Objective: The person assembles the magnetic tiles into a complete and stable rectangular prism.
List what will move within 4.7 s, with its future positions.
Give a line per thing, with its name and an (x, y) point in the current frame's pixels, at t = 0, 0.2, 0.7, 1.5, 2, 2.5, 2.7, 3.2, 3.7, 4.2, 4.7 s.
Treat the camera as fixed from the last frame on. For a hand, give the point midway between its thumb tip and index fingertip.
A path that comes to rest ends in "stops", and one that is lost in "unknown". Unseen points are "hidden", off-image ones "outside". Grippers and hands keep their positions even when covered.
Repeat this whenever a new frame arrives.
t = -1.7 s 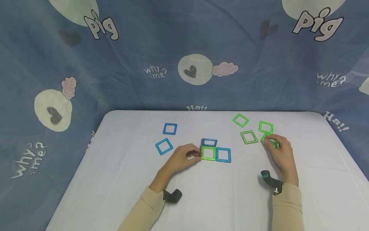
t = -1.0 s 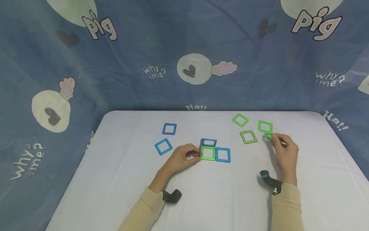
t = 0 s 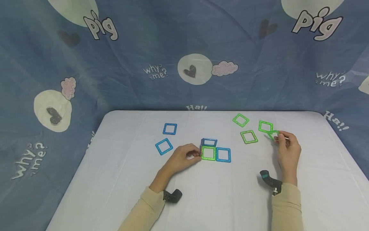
green square magnetic tile: (275, 137) (277, 137) (280, 136) (274, 131) (271, 131) (266, 131) (263, 131) (254, 132) (249, 133) (244, 134) (239, 135)
right hand: (273, 132) (277, 133) (281, 134) (274, 133) (270, 133) (265, 132) (261, 132) (253, 133) (250, 134) (243, 136) (238, 137)

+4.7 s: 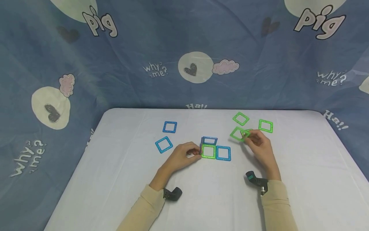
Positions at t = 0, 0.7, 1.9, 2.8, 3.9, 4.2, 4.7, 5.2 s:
green square magnetic tile: (240, 134) (233, 138) (229, 141) (228, 142) (226, 142) stops
right hand: (239, 136) (233, 139) (229, 142) (227, 143) (226, 144) stops

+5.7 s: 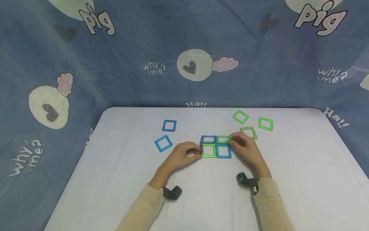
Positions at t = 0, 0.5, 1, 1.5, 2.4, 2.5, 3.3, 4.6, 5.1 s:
right hand: (223, 139) (223, 139) (225, 139) (233, 134) (238, 134) (238, 135) (239, 137) (243, 132) (246, 131)

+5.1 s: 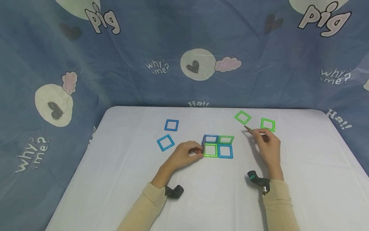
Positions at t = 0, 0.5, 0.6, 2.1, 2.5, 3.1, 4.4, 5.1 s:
green and red square magnetic tile: (252, 132) (253, 134) (254, 135) (252, 140) (249, 143) (244, 146) (239, 149) (237, 149)
right hand: (248, 131) (251, 131) (251, 131) (245, 133) (241, 134) (237, 137) (230, 138) (229, 137)

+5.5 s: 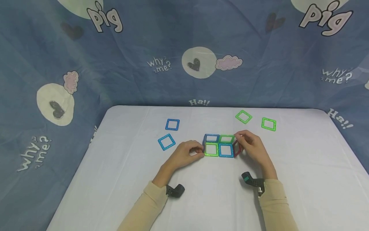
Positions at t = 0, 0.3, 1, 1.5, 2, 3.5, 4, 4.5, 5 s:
right hand: (230, 136) (229, 136) (227, 136) (228, 136) (228, 136) (241, 134) (251, 134) stops

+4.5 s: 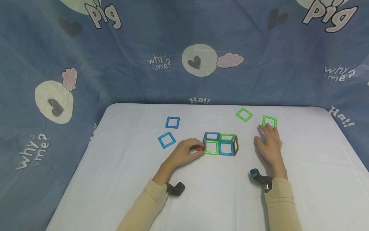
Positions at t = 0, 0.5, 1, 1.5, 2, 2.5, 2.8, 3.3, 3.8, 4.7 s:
green square magnetic tile: (269, 122) (269, 122) (267, 124) (267, 125) (266, 126) (264, 130) (263, 131) (267, 131) (267, 131) (263, 128)
right hand: (252, 131) (252, 131) (254, 131) (256, 131) (260, 132) (257, 134) (255, 134) (260, 130) (265, 126) (263, 124)

